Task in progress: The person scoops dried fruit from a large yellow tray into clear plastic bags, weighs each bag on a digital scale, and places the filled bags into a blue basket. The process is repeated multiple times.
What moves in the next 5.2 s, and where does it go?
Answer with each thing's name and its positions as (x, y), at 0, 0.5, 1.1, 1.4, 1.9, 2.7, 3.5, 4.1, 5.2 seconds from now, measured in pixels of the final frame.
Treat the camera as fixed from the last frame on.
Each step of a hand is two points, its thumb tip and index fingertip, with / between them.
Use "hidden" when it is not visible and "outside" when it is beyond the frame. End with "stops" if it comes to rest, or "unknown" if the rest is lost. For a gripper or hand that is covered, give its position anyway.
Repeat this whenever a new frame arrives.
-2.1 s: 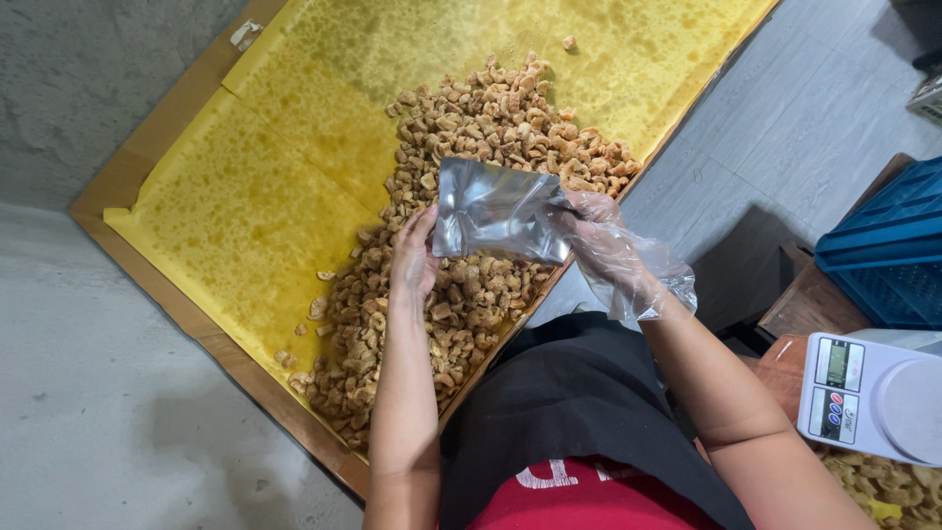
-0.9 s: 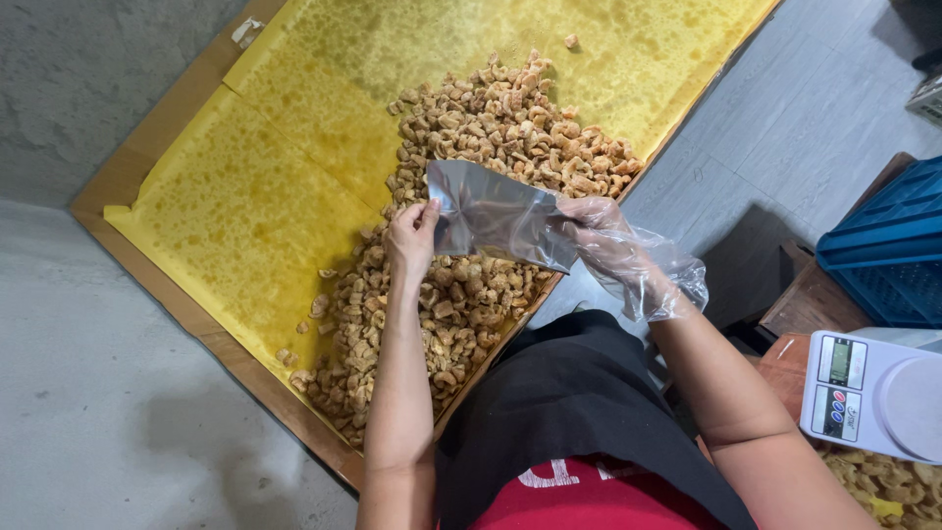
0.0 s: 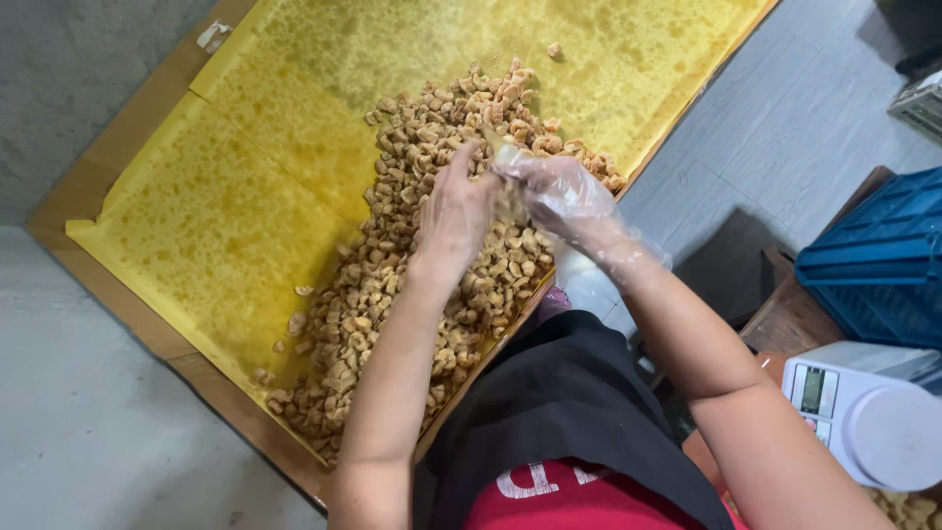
clear and silver plastic pouch: (500, 159) (416, 133) (414, 135) (423, 140) (492, 160) (552, 147) (498, 174) (463, 160) (566, 131)
handful of dried fruit: hidden hidden hidden (505, 186) (547, 106) (561, 128) hidden hidden hidden
handful of dried fruit: hidden hidden hidden hidden hidden hidden hidden (495, 156) (580, 97)
left hand: (489, 189)/(502, 177) (399, 141)/(396, 107) (394, 162)/(386, 115) (401, 169)/(395, 122) (482, 179)/(467, 145) (557, 169)/(525, 122) (477, 190)/(468, 149) (451, 182)/(434, 148) (568, 142)/(544, 109)
right hand: (516, 177)/(508, 182) (498, 230)/(470, 202) (575, 114)/(583, 120) (519, 121)/(516, 146) (575, 58)/(530, 85) (599, 71)/(588, 78) (564, 79)/(562, 93) (506, 105)/(491, 139) (615, 72)/(592, 69)

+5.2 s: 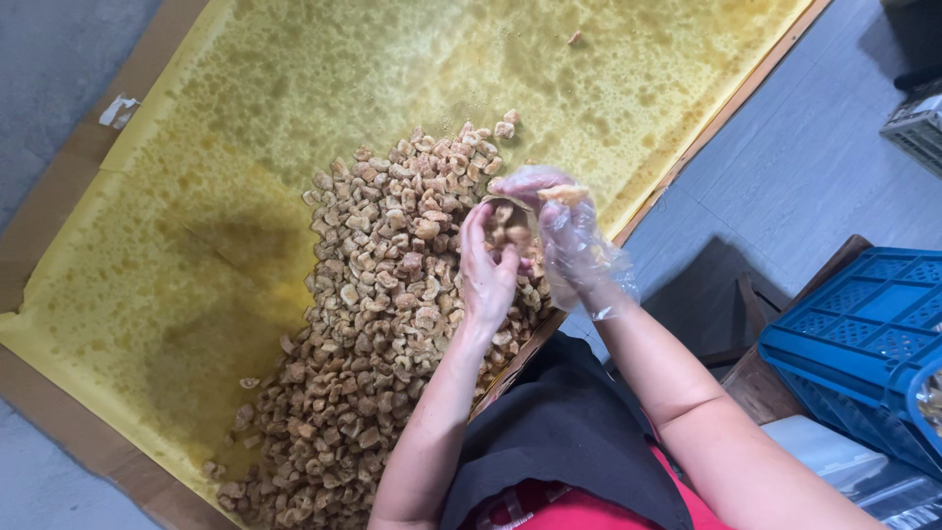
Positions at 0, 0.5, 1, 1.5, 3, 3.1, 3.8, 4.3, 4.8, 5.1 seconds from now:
clear and silver plastic pouch: (509, 228) (481, 233) (433, 252) (433, 239) (503, 239) (501, 237) (503, 254) (486, 253) (476, 248) (466, 248)
handful of dried fruit: hidden hidden hidden hidden (508, 211) (519, 206) (540, 198) (498, 243) hidden hidden
left hand: (512, 243)/(486, 203) (459, 262)/(456, 213) (416, 259)/(414, 201) (411, 257)/(409, 219) (494, 262)/(469, 216) (494, 256)/(469, 207) (478, 270)/(484, 229) (468, 269)/(472, 222) (462, 262)/(469, 214) (447, 264)/(453, 218)
right hand: (544, 209)/(523, 190) (526, 178)/(499, 160) (528, 154)/(531, 150) (534, 28)/(530, 15) (529, 201)/(530, 190) (536, 202)/(533, 188) (552, 211)/(552, 203) (507, 274)/(511, 269) (575, 215)/(576, 206) (590, 224)/(589, 219)

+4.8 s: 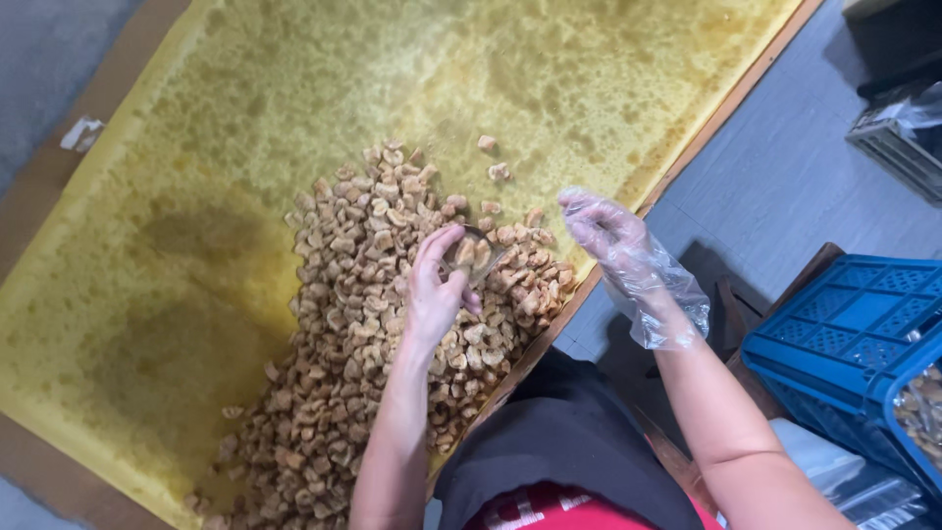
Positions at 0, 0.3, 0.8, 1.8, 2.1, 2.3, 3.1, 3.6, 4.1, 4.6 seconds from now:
clear and silver plastic pouch: (473, 256) (462, 256) (482, 250) outside outside outside outside outside outside (918, 525)
left hand: (460, 272)/(466, 221) (444, 275)/(449, 226) (463, 271)/(480, 225) outside outside outside outside (799, 300)/(792, 264) (763, 337)/(777, 320) outside
right hand: (576, 221)/(578, 212) (590, 229)/(589, 224) (605, 265)/(606, 245) outside outside outside outside outside outside outside

